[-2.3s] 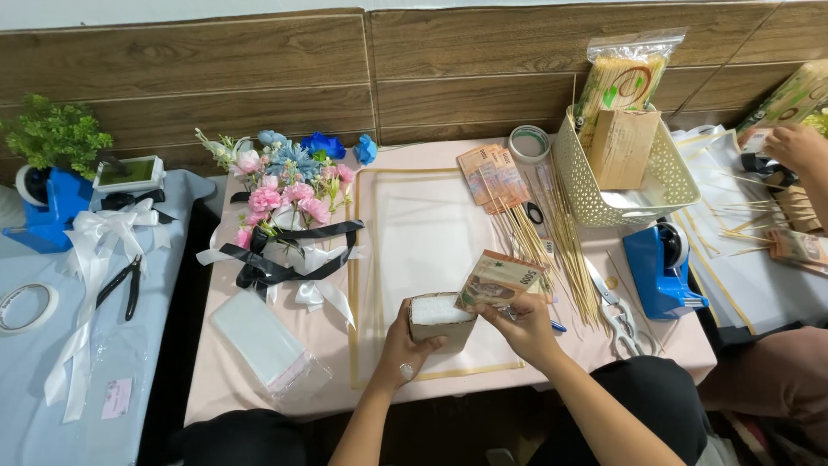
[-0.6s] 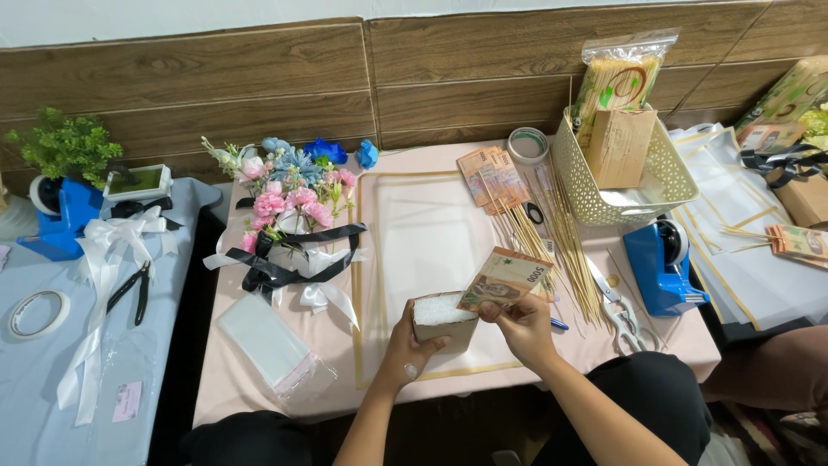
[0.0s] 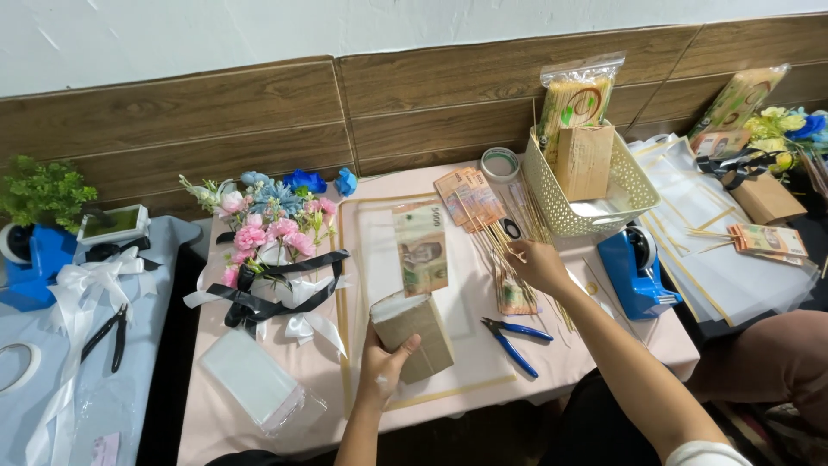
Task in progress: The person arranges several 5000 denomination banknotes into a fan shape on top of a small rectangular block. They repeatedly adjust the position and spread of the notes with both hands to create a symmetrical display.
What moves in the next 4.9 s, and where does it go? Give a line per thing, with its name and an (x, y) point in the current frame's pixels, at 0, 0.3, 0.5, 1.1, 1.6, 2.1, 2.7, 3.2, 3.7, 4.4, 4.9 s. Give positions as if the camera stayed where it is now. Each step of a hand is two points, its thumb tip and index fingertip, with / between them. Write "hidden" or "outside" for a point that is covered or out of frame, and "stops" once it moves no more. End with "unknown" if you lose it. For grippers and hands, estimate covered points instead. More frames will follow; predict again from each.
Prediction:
cardboard-wrapped foam block: (413, 338) (404, 340) (404, 339) (407, 345) (415, 337) (416, 336) (416, 336) (415, 335) (414, 337) (413, 341) (421, 353)
5000 banknote on a skewer: (422, 247) (405, 241) (404, 241) (418, 245) (449, 267) (462, 264) (471, 254) (470, 257) (470, 259) (456, 262) (428, 254)
5000 banknote on a skewer: (479, 202) (479, 202) (475, 199) (523, 103) (428, 201) (432, 215) (421, 208) (419, 212) (414, 215) (384, 216) (349, 214)
left hand: (418, 335)/(395, 309) (408, 332)/(385, 313) (407, 331)/(385, 312) (411, 339)/(389, 316) (427, 344)/(400, 317) (429, 346)/(403, 316) (430, 347)/(403, 318) (429, 347)/(403, 318) (430, 347)/(405, 319) (426, 343)/(403, 318) (420, 341)/(403, 319)
right hand: (506, 254)/(507, 246) (478, 248)/(487, 237) (498, 250)/(491, 235) (499, 224)/(500, 219) (435, 307)/(434, 292) (433, 311)/(436, 300) (432, 308)/(433, 300) (430, 310)/(432, 301) (430, 311)/(431, 300) (422, 311)/(423, 307) (439, 330)/(470, 304)

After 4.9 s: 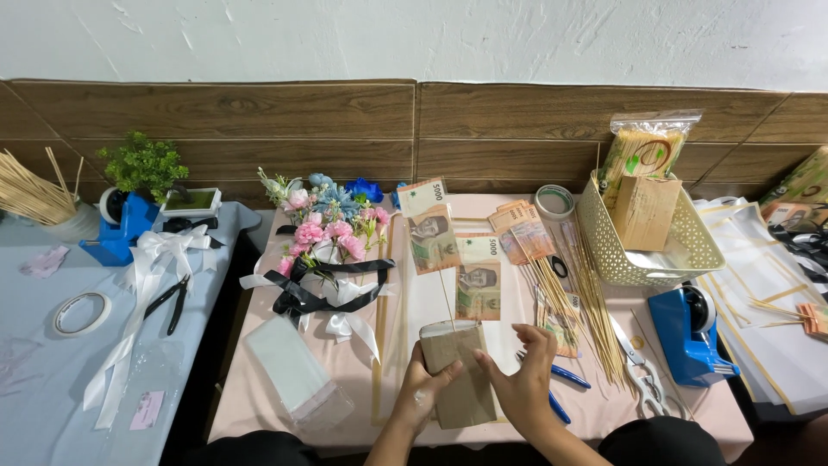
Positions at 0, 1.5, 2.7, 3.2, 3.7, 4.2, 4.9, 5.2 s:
cardboard-wrapped foam block: (458, 374) (446, 428) (450, 413) (446, 416) (439, 424) stops
5000 banknote on a skewer: (479, 278) (446, 317) (462, 306) (457, 307) (446, 316) (451, 319) (457, 316) (456, 314)
5000 banknote on a skewer: (428, 227) (395, 280) (423, 294) (416, 297) (403, 310) (408, 315) (419, 323) (419, 322)
left hand: (460, 361)/(443, 337) (417, 332)/(417, 335) (443, 351)/(438, 353) (424, 334)/(424, 326) (410, 328)/(403, 348) (418, 333)/(416, 346) (428, 340)/(423, 355) (428, 339)/(420, 358)
right hand: (480, 355)/(515, 334) (445, 421)/(444, 388) (450, 407)/(452, 373) (446, 412)/(450, 373) (439, 422)/(442, 381) stops

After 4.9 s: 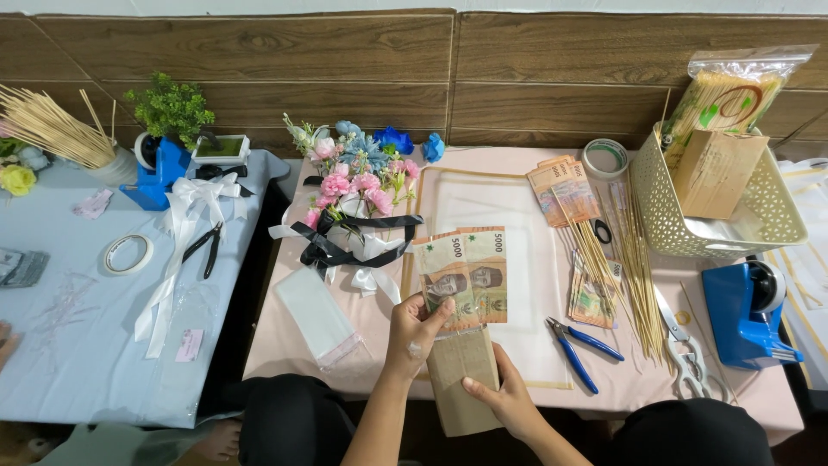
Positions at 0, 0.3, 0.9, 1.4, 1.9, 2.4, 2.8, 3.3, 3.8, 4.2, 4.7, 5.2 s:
cardboard-wrapped foam block: (464, 382) (466, 381) (463, 383) (537, 348) (700, 322) (683, 335) (618, 348) (513, 378) stops
5000 banknote on a skewer: (485, 276) (485, 274) (481, 274) (573, 245) (782, 228) (746, 234) (672, 243) (557, 286) (566, 291) stops
5000 banknote on a skewer: (445, 282) (444, 281) (440, 280) (530, 242) (724, 215) (692, 225) (621, 240) (513, 289) (519, 292) stops
5000 banknote on a skewer: (574, 195) (574, 195) (574, 195) (574, 195) (574, 195) (578, 187) (509, 170) (402, 229) (410, 224) (425, 225) (436, 228) (451, 232)
left hand: (453, 300)/(447, 314) (453, 298)/(444, 317) (447, 296)/(447, 304) (436, 281)/(441, 274) (563, 247)/(553, 244) (578, 240)/(575, 245) (525, 250)/(522, 250) (455, 297)/(452, 302) (464, 298)/(461, 298) (474, 301)/(471, 299) (481, 306)/(476, 309) (487, 311)/(485, 320)
right hand: (464, 378)/(469, 338) (466, 377)/(470, 339) (462, 384)/(465, 344) (542, 349)/(552, 323) (709, 317)/(709, 304) (690, 328)/(692, 314) (624, 351)/(628, 320) (517, 384)/(524, 341) stops

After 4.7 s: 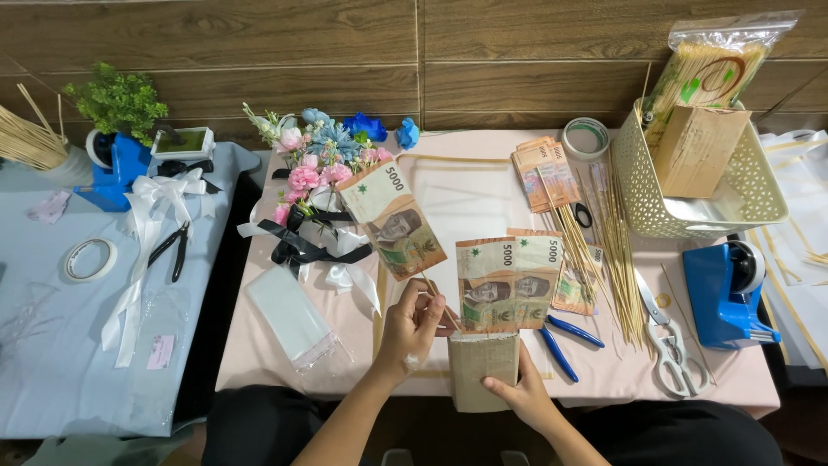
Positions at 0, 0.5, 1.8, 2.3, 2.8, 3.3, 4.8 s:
5000 banknote on a skewer: (391, 221) (407, 225) (418, 251) (417, 252) (415, 256) (421, 268) (424, 282)
left hand: (443, 300)/(440, 303) (450, 305)/(448, 314) (421, 284)/(425, 280) (433, 280)/(424, 287) (432, 285)/(423, 299) (440, 297)/(441, 295) (446, 310)/(443, 302)

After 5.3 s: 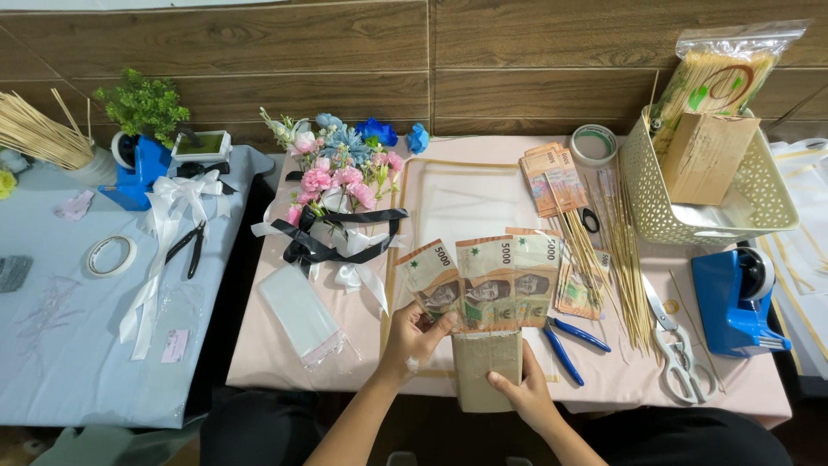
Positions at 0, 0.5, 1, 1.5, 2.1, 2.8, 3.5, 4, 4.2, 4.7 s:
cardboard-wrapped foam block: (488, 370) (486, 371) (485, 371) (482, 376) (484, 376) (483, 375) (477, 387) (502, 364) stops
5000 banknote on a skewer: (534, 280) (533, 280) (529, 278) (524, 277) (534, 284) (523, 297) (512, 292) (557, 283) (555, 286) (581, 277)
5000 banknote on a skewer: (488, 283) (484, 285) (482, 283) (476, 282) (482, 288) (469, 303) (466, 298) (509, 271) (506, 273) (529, 268)
5000 banknote on a skewer: (435, 286) (431, 286) (428, 283) (422, 283) (421, 289) (413, 304) (417, 301) (465, 261) (463, 261) (475, 254)
left hand: (456, 316)/(456, 303) (452, 316)/(450, 315) (448, 312)/(446, 314) (448, 309)/(419, 343) (449, 313)/(440, 334) (461, 324)/(413, 283) (444, 274)/(412, 237) (499, 325)/(491, 326) (494, 327)/(488, 329) (502, 343)/(466, 290)
right hand: (490, 371)/(497, 331) (487, 375)/(496, 334) (486, 373)/(495, 332) (482, 378)/(490, 338) (483, 378)/(497, 335) (480, 380)/(498, 338) (476, 388)/(487, 349) (491, 367)/(512, 336) (486, 369)/(516, 337) (501, 368)/(517, 325)

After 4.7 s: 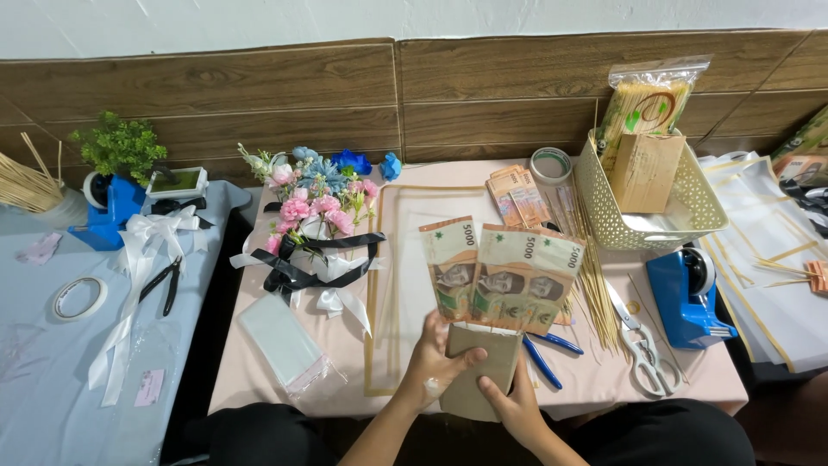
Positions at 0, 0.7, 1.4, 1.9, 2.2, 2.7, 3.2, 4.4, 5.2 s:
cardboard-wrapped foam block: (479, 371) (455, 360) (450, 349) (449, 336) (456, 344) (462, 351) (454, 347) (461, 355) (463, 358)
5000 banknote on a skewer: (550, 283) (501, 270) (465, 248) (449, 234) (466, 241) (486, 249) (488, 245) (525, 278) (527, 282)
5000 banknote on a skewer: (503, 278) (462, 271) (425, 255) (408, 249) (426, 254) (439, 260) (443, 254) (479, 280) (480, 279)
5000 banknote on a skewer: (453, 269) (416, 272) (383, 267) (363, 268) (379, 270) (390, 272) (394, 265) (428, 276) (429, 278)
left hand: (483, 350)/(446, 305) (464, 340)/(446, 316) (444, 326)/(429, 301) (439, 318)/(421, 296) (451, 324)/(432, 295) (464, 335)/(443, 305) (458, 328)/(441, 301) (473, 340)/(460, 312) (474, 342)/(462, 312)
right hand: (484, 376)/(496, 335) (491, 316)/(510, 309) (461, 375)/(488, 336) (468, 380)/(469, 370) (479, 363)/(477, 333) (478, 367)/(482, 334) (477, 363)/(467, 342) (471, 319)/(475, 317) (473, 317)/(474, 306)

